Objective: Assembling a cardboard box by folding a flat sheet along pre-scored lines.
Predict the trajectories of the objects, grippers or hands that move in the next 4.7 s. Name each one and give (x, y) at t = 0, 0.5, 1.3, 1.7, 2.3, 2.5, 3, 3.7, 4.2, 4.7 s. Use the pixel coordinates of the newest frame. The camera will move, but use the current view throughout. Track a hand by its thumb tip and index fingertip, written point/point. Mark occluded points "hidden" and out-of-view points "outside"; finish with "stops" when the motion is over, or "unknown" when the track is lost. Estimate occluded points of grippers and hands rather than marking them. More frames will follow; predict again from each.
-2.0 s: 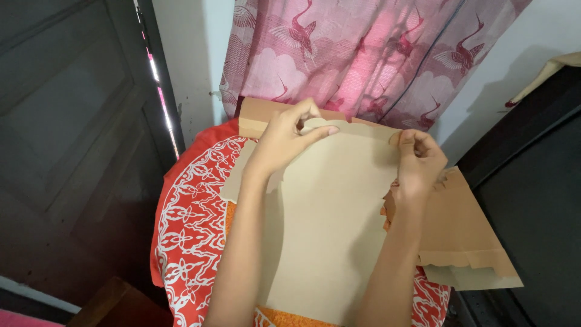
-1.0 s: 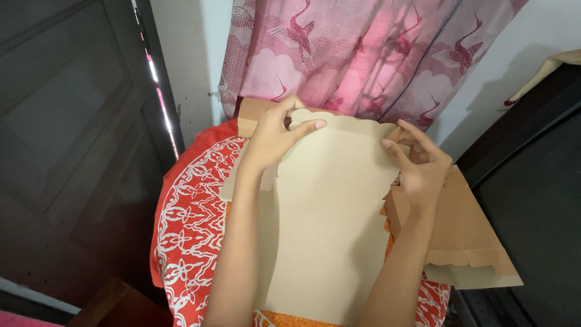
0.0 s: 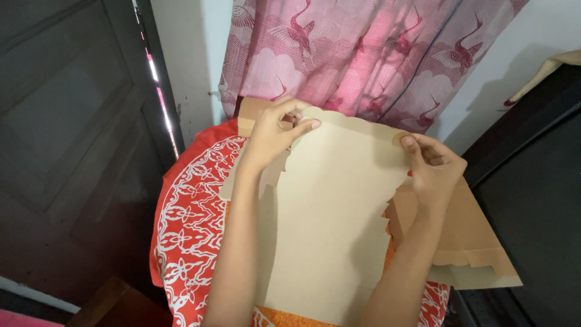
left hand: (317, 127)/(313, 113) (323, 130)/(325, 103) (347, 140)/(358, 125) (352, 143)/(358, 139) (349, 145)/(350, 139) (351, 149)/(352, 139) (340, 121)/(339, 122) (352, 142)/(353, 119) (342, 139)/(343, 121) (323, 121)/(321, 116)
right hand: (402, 136)/(409, 135) (376, 143)/(388, 135) (362, 128)/(372, 125) (365, 130)/(364, 129) (350, 132)/(354, 132) (362, 131)/(358, 133) (353, 133)/(355, 127) (356, 133)/(358, 129) (360, 131)/(365, 128) (397, 143)/(405, 133)

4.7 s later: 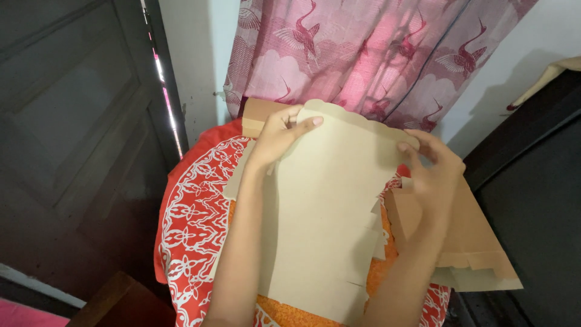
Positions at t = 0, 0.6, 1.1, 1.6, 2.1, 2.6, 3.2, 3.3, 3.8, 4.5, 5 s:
scalloped cardboard box sheet: (315, 213) (315, 211) (318, 217) (292, 212) (292, 202) (299, 199) (277, 213) (277, 213) (278, 212) (284, 213) (283, 214)
left hand: (325, 122)/(323, 116) (321, 124)/(319, 116) (307, 156)/(303, 152) (304, 144)/(308, 143) (330, 142)/(336, 144) (341, 160)/(342, 150) (326, 192)/(327, 183) (325, 191)/(327, 184) (329, 191)/(327, 181) (331, 198)/(331, 197) (340, 204)/(336, 199)
right hand: (398, 145)/(406, 134) (396, 140)/(409, 136) (403, 148)/(411, 145) (374, 182)/(388, 174) (367, 146)/(382, 154) (358, 164)/(371, 163) (358, 186)/(361, 169) (349, 185)/(345, 170) (339, 192)/(337, 184) (341, 195)/(349, 205) (345, 196)/(345, 197)

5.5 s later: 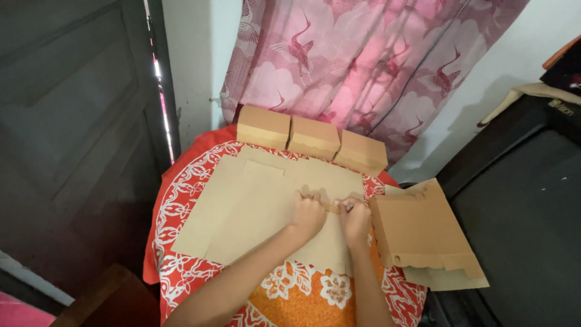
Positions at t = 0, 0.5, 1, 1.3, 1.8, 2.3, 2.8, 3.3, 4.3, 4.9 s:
left hand: (324, 208)/(318, 208) (321, 208)/(317, 210) (319, 211)/(317, 212) (321, 211)/(320, 210) (322, 212)/(320, 211) (323, 215)/(326, 207) (323, 230)/(321, 215) (329, 233)/(325, 215) (325, 232)/(323, 218) (320, 232)/(315, 221)
right hand: (339, 204)/(340, 206) (338, 202)/(342, 206) (337, 201)/(342, 206) (336, 202)/(340, 210) (335, 203)/(339, 207) (331, 206)/(338, 212) (320, 200)/(323, 205) (308, 200)/(316, 199) (317, 204)/(320, 202) (338, 207)/(346, 212)

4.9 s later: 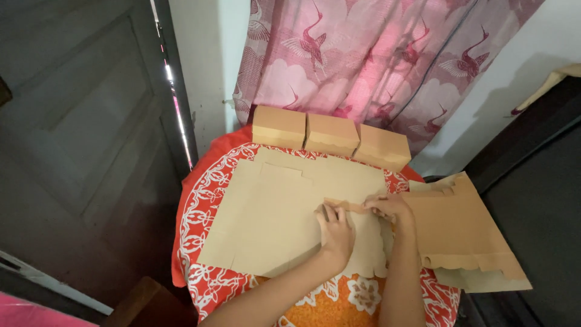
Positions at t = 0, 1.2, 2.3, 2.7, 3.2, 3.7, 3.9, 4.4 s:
scalloped cardboard box sheet: (292, 223) (294, 218) (295, 215) (294, 214) (296, 205) (299, 200) stops
left hand: (344, 232)/(339, 220) (355, 223)/(344, 206) (336, 203)/(335, 196) (339, 198)/(332, 190) (353, 224)/(340, 196) (351, 219)/(340, 191) (349, 217)/(340, 191) (344, 211)/(339, 196)
right hand: (362, 205)/(371, 210) (367, 205)/(367, 204) (367, 202)/(368, 196) (372, 197)/(370, 188) (364, 196)/(362, 188) (344, 212)/(343, 195) (340, 238)/(335, 201) (344, 251)/(336, 204)

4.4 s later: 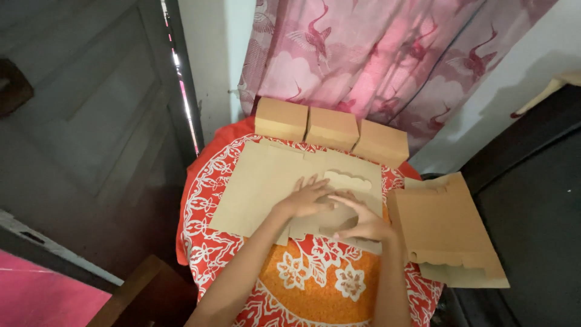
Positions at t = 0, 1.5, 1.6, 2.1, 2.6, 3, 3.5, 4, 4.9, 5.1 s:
left hand: (335, 205)/(333, 191) (330, 222)/(326, 212) (331, 225)/(324, 213) (334, 222)/(331, 208) (333, 223)/(329, 208) (332, 222)/(332, 207) (334, 225)/(334, 205) (333, 223)/(335, 202) (330, 204)/(334, 190) (331, 207)/(334, 191)
right hand: (332, 243)/(328, 199) (342, 228)/(341, 207) (338, 225)/(335, 203) (332, 236)/(333, 206) (322, 231)/(336, 194) (318, 224)/(331, 194) (334, 228)/(353, 194) (352, 236)/(360, 199) (340, 235)/(350, 203) (356, 211)/(352, 204)

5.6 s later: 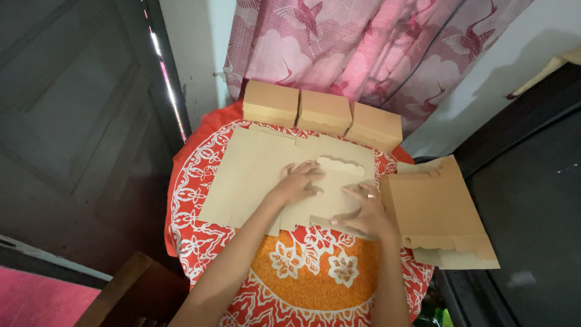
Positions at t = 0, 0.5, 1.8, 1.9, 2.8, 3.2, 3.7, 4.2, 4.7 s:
left hand: (321, 193)/(324, 177) (325, 190)/(327, 176) (330, 192)/(331, 176) (329, 195)/(331, 178) (306, 164)/(332, 170) (307, 168)/(320, 169) (297, 155)/(301, 148) (316, 171)/(312, 161) (317, 179)/(318, 164)
right hand: (333, 228)/(342, 189) (344, 194)/(352, 183) (360, 194)/(357, 181) (337, 186)/(337, 170) (334, 221)/(318, 179) (338, 224)/(302, 186) (343, 226)/(302, 191) (322, 212)/(316, 185) (326, 205)/(322, 187)

